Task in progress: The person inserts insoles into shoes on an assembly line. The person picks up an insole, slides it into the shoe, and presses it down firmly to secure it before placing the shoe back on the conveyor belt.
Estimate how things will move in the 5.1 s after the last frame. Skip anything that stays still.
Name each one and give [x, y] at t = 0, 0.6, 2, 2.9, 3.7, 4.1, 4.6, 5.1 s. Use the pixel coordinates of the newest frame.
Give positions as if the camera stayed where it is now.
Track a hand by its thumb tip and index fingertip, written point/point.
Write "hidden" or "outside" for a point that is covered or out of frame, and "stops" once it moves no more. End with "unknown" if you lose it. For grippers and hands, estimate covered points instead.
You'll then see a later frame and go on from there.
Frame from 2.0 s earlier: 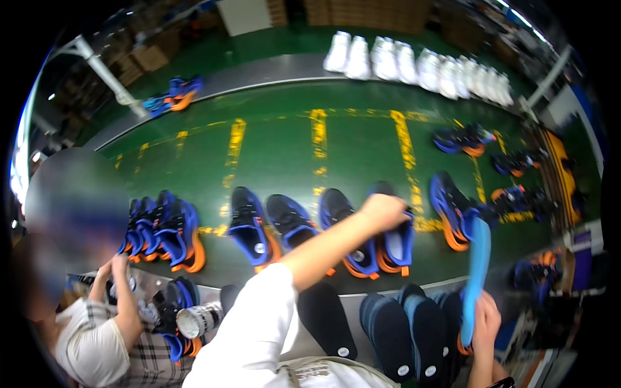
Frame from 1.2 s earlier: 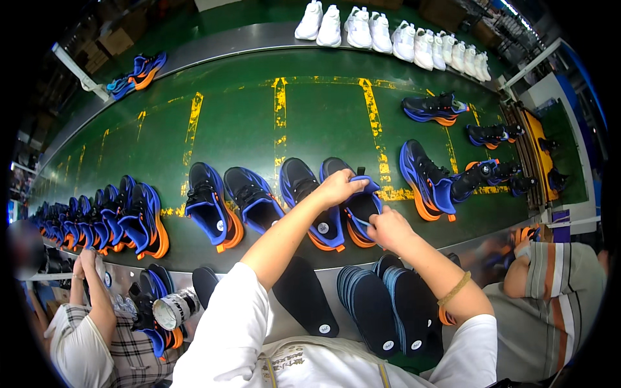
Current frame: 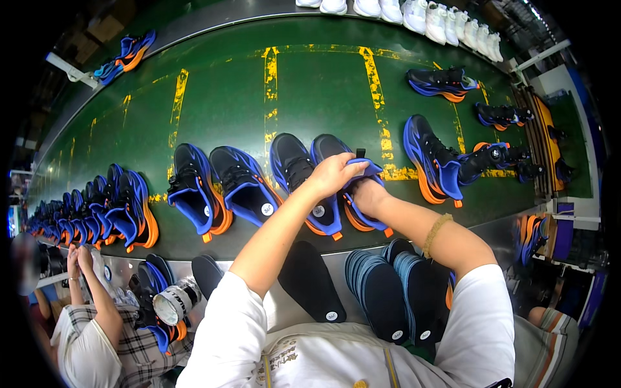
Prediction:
black, blue and orange sneaker: [349, 184] [346, 184] [319, 209] stops
bunch of black and blue insoles: hidden hidden hidden outside outside outside [310, 281] [318, 281]
left hand: [362, 164]/[352, 162] [356, 175]/[346, 163] [180, 301]/[163, 296] outside outside outside [327, 312]/[303, 289] [338, 346]/[299, 295]
right hand: [357, 202]/[357, 195] [378, 235]/[376, 225] unknown

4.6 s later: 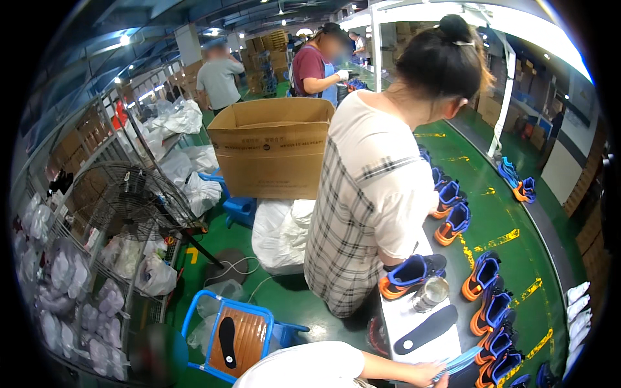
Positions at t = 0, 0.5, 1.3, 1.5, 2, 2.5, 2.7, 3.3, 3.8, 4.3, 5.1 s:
bunch of black and blue insoles: [456, 365] [467, 366] [433, 375] [456, 362] [494, 371] [497, 368] [497, 365] [497, 359] [471, 330] [483, 352] [465, 352]
black insole with blue underside: hidden hidden hidden hidden hidden hidden hidden [492, 359] [440, 367] [459, 378] [459, 378]
left hand: [421, 386]/[447, 363] outside/[462, 359] outside/[424, 372] [452, 375]/[445, 366] [482, 349]/[485, 377] [489, 340]/[488, 371] [483, 334]/[493, 367] [487, 335]/[490, 354] [466, 310]/[476, 338] [473, 331]/[478, 354] [461, 348]/[462, 358]
right hand: [438, 377]/[433, 376] [431, 376]/[439, 369] [423, 382]/[440, 376] [436, 379]/[459, 372] [455, 383]/[491, 384] [463, 376]/[496, 377] [463, 378]/[493, 373] [476, 380]/[490, 378] [441, 375]/[447, 374] [496, 355]/[509, 352] [469, 372]/[485, 365]

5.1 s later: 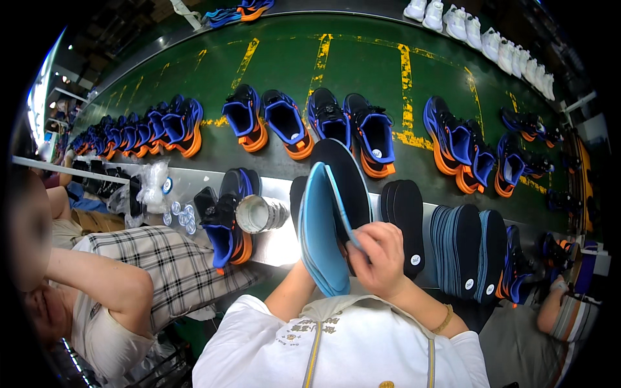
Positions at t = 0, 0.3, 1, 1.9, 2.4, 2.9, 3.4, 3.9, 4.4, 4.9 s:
bunch of black and blue insoles: [328, 223] [337, 223] [322, 216] [391, 211] [408, 198] [418, 199] [411, 203] [398, 200] [425, 208] [446, 217]
black insole with blue underside: [343, 209] [393, 199] [477, 239] [498, 251] [498, 251] [498, 251] [498, 251] [498, 251] [498, 251] hidden
left hand: [325, 212]/[347, 202] [309, 219]/[340, 206] [294, 206]/[325, 201] [359, 202]/[405, 207] [435, 252]/[423, 210] [441, 267]/[410, 194] [442, 253]/[409, 191] [405, 235]/[411, 214] [380, 235]/[437, 246] [429, 211]/[458, 214]
right hand: [350, 249]/[355, 233] [403, 203]/[403, 192] [485, 246]/[493, 233] [471, 270]/[490, 250] [425, 242]/[426, 209] [424, 251]/[425, 215] [423, 278]/[438, 221] [427, 255]/[436, 233] [417, 315]/[450, 290] [537, 260]/[542, 251]

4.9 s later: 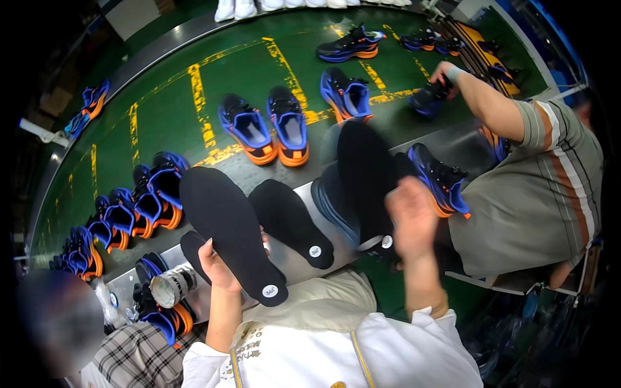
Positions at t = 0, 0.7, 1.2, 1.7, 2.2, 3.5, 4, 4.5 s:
bunch of black and blue insoles: [231, 233] [271, 214] [252, 220] [251, 228] [272, 211] [268, 207] [196, 256] [282, 213]
black insole with blue underside: [369, 182] [358, 207] [373, 196] [336, 205] stops
black insole with blue underside: hidden hidden hidden hidden hidden hidden [271, 230] [248, 214]
left hand: [207, 242]/[247, 219] [264, 220]/[285, 205] [254, 214]/[275, 208] [231, 243]/[277, 226] [288, 252]/[270, 216] [275, 206]/[263, 186] [171, 252]/[198, 231] [278, 214]/[288, 204]
right hand: [391, 198]/[397, 182] [408, 201]/[409, 189] [386, 191]/[384, 184] [393, 200]/[393, 187] [284, 244]/[290, 189] [263, 182]/[275, 151] [263, 234]/[277, 192] [424, 178]/[431, 146]

